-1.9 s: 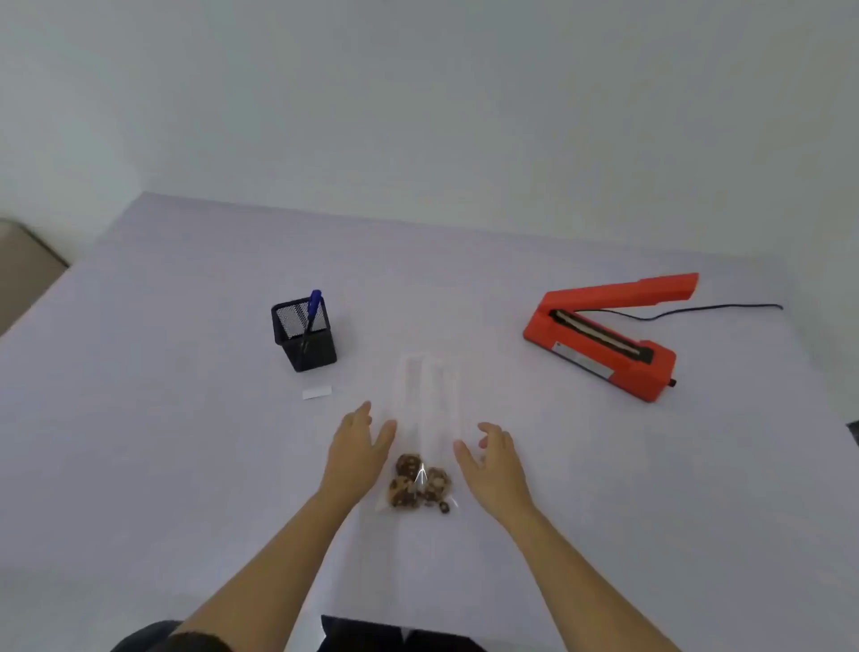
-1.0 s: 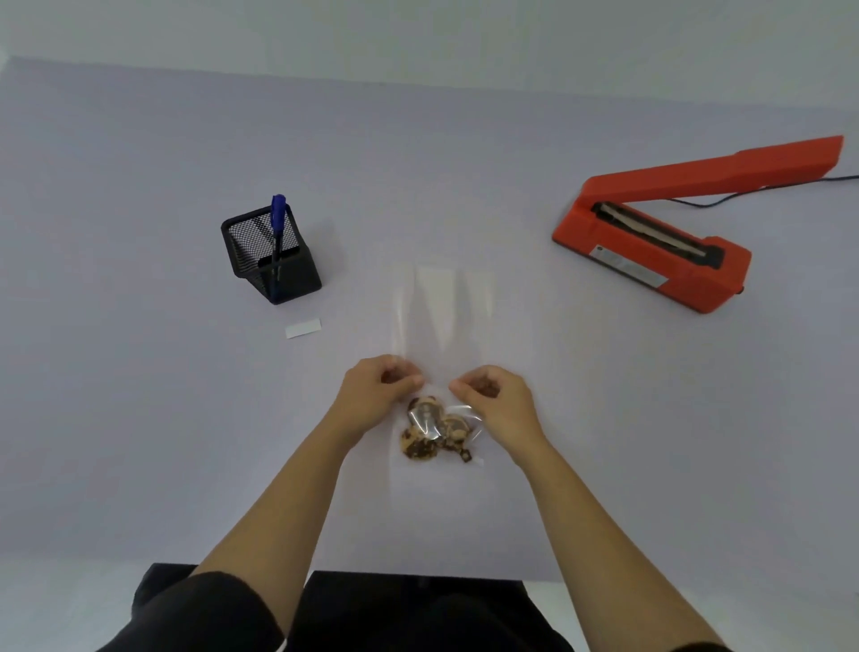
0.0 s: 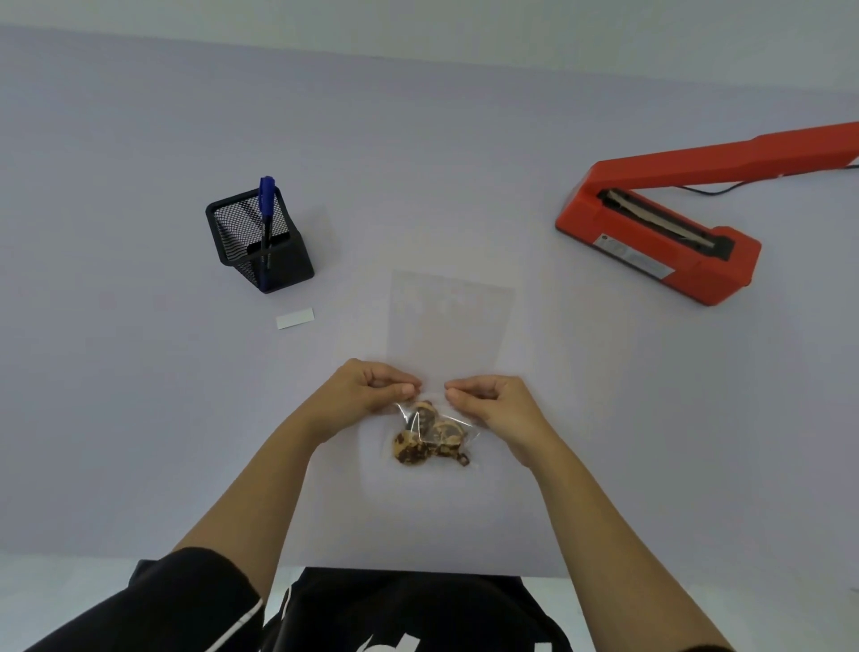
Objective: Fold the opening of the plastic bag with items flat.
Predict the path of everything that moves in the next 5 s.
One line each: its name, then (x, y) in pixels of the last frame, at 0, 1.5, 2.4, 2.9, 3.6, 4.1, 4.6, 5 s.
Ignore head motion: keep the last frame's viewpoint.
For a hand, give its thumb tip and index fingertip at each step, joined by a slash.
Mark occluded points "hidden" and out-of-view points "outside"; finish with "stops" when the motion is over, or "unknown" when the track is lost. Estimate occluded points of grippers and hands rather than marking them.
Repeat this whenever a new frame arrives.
left hand: (413, 391)/(420, 382) (402, 364)/(401, 366) (421, 373)/(419, 372) (406, 374)/(410, 364) (417, 379)/(422, 280) (413, 377)/(426, 356) (414, 375)/(436, 345) (418, 381)/(429, 293)
right hand: (445, 395)/(445, 386) (449, 379)/(447, 377) (436, 384)/(437, 382) (446, 387)/(444, 371) (442, 388)/(453, 285) (443, 387)/(454, 342) (441, 384)/(440, 340) (440, 388)/(445, 294)

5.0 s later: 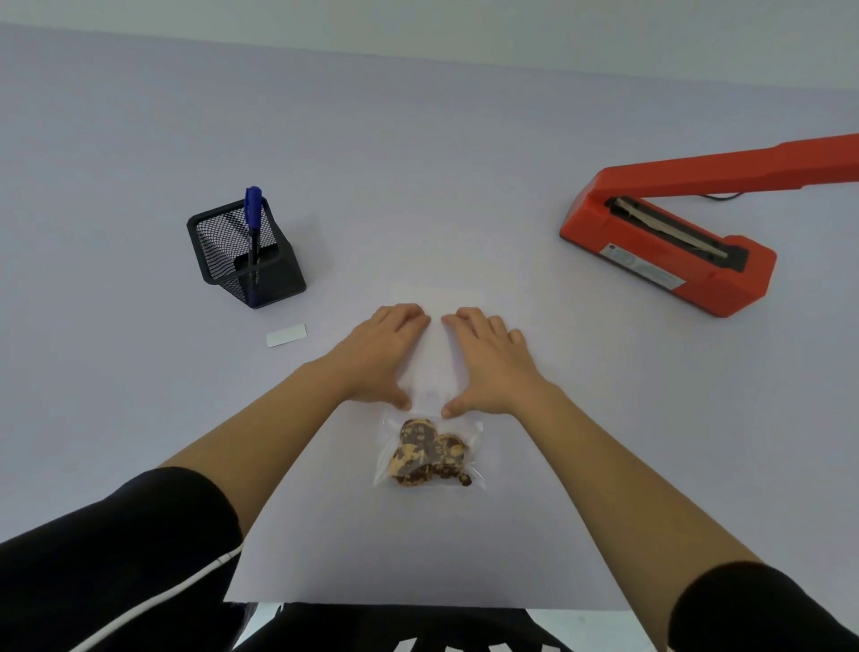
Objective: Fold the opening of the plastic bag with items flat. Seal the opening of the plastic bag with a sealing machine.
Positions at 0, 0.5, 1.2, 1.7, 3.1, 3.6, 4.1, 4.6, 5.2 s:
clear plastic bag with brown items: (432, 391) (434, 391) (432, 386) (431, 387) (431, 389) (436, 389) (437, 387) (443, 392) (530, 371)
left hand: (416, 402)/(428, 308) (414, 397)/(419, 329) (418, 396)/(431, 310) (417, 395)/(425, 293) (412, 399)/(401, 288) (405, 389)/(414, 335) (407, 394)/(421, 346) (407, 398)/(418, 350) (513, 343)/(496, 312)
right hand: (440, 410)/(445, 309) (442, 410)/(459, 337) (439, 406)/(443, 315) (439, 408)/(449, 294) (438, 406)/(477, 291) (443, 403)/(462, 342) (439, 402)/(458, 343) (461, 378)/(463, 336) (581, 360)/(593, 338)

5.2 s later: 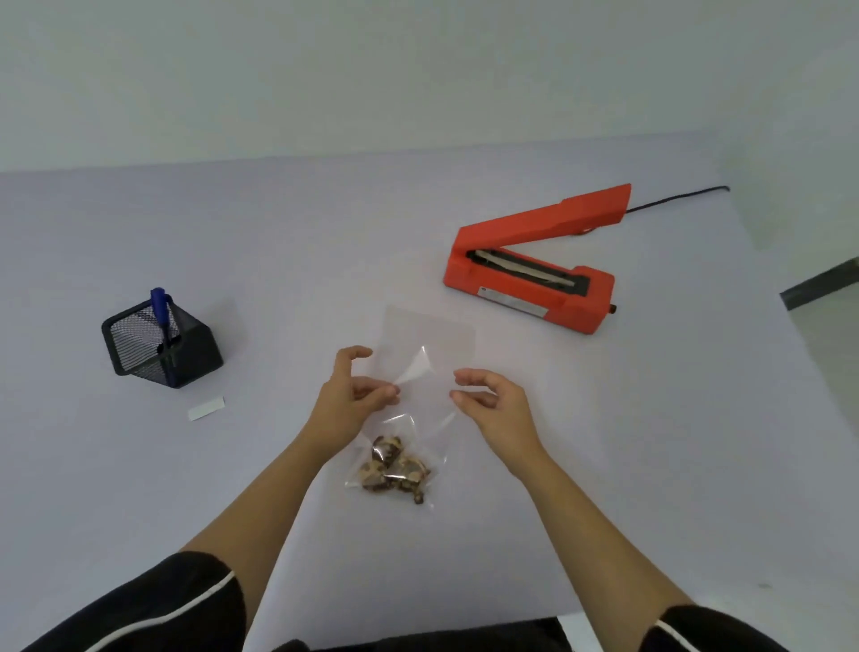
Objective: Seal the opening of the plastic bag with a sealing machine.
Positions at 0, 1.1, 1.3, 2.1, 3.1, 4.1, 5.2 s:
clear plastic bag with brown items: (413, 407) (518, 343) (513, 344) stops
left hand: (396, 385)/(382, 360) (489, 309)/(496, 326) (486, 309)/(492, 326) stops
right hand: (455, 392)/(458, 372) (574, 315)/(574, 308) (660, 256)/(653, 246) (621, 260)/(602, 238) (581, 268)/(583, 246) (577, 269)/(581, 245) (577, 268)/(584, 236)

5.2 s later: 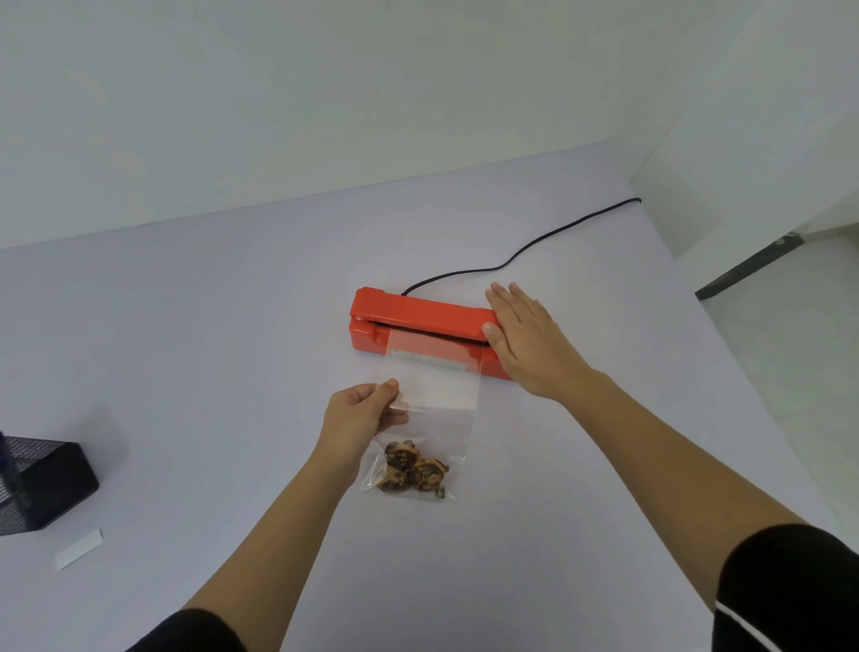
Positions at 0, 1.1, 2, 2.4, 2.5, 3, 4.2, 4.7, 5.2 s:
clear plastic bag with brown items: (425, 417) (423, 416) (419, 416) (436, 404) (436, 403) (452, 403) (396, 353) (349, 388) (221, 458)
left hand: (394, 381)/(402, 395) (398, 379)/(370, 366) (464, 382)/(455, 347) (457, 375)/(455, 351) (455, 372)/(455, 352) (451, 368)/(453, 345) (354, 311)/(367, 302) (277, 329)/(315, 305) (107, 407)/(142, 374)
right hand: (485, 324)/(491, 285) (528, 309)/(501, 269) (505, 378)/(509, 303) (505, 376)/(509, 301) (505, 374)/(509, 301) (506, 374)/(510, 301) (501, 375)/(509, 302) (421, 345)/(426, 307) (271, 484)/(272, 486)

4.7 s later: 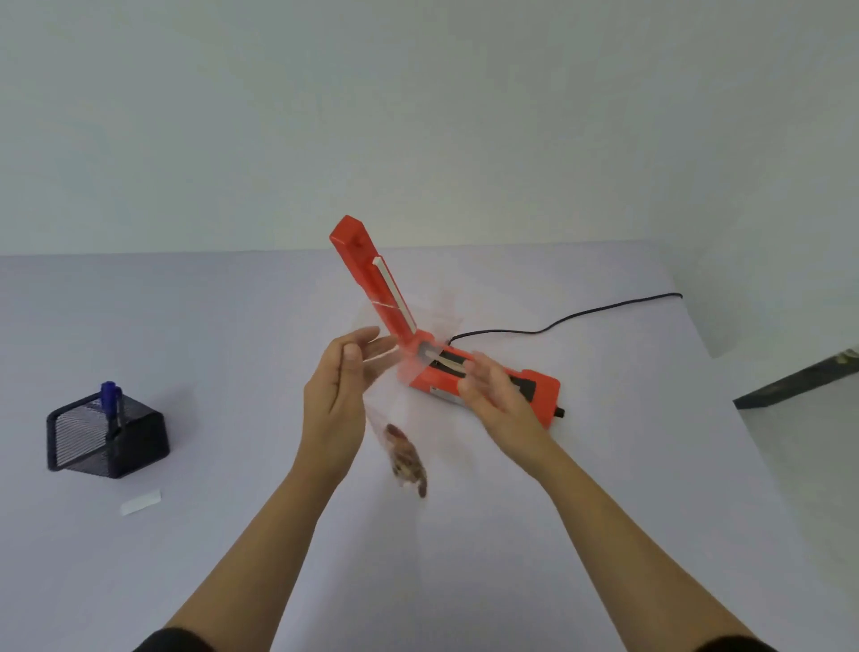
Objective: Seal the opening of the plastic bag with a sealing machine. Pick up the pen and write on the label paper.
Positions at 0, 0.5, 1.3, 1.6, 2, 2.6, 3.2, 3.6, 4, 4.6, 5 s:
clear plastic bag with brown items: (396, 399) (287, 437) (275, 534) (274, 535) (261, 543) stops
blue marker pen: (111, 418) (111, 418) (111, 418) (111, 418) (111, 418) (106, 420) (69, 366) (138, 388) (169, 406) (198, 433) (189, 490)
small blue pen cap: hidden hidden hidden hidden hidden hidden hidden (70, 441) (98, 464) (42, 539) (27, 548)
left hand: (350, 346)/(381, 332) (218, 380)/(246, 361) (251, 473)/(244, 480) (242, 465)/(232, 457) (53, 445)/(70, 435) (51, 446)/(75, 451) (40, 425)/(53, 416) (72, 439)/(91, 439) (99, 457)/(114, 471) (45, 542)/(61, 530) (37, 553)/(38, 530)
right hand: (456, 383)/(465, 354) (311, 475)/(311, 478) (273, 568)/(313, 543) (280, 560)/(326, 527) (225, 448)/(234, 436) (93, 397)/(98, 381) (56, 315)/(58, 299) (127, 318)/(142, 373) (185, 345)/(156, 406) (168, 402)/(178, 445) (146, 469)/(138, 496)

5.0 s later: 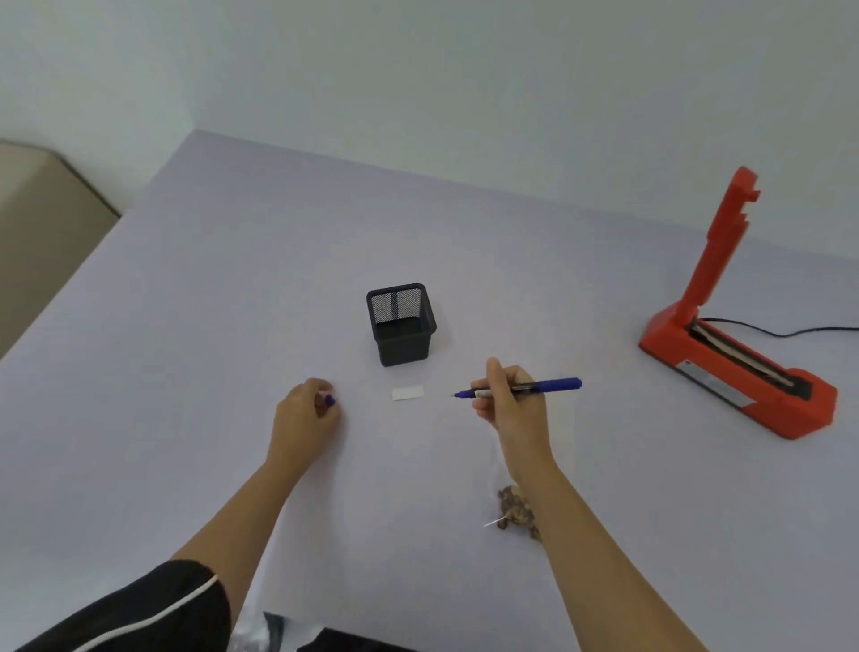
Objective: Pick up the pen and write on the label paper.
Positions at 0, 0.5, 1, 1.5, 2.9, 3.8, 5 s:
blue marker pen: (518, 389) (474, 395) (465, 406) (451, 422) (444, 422) stops
left hand: (334, 407)/(331, 388) (390, 404)/(384, 380) (399, 424)/(391, 395) (398, 426)/(394, 405) (388, 407)/(388, 399) stops
right hand: (491, 359)/(486, 380) (463, 372)/(444, 387) (443, 385)/(431, 399) (422, 387)/(420, 415) (416, 391)/(417, 416) stops

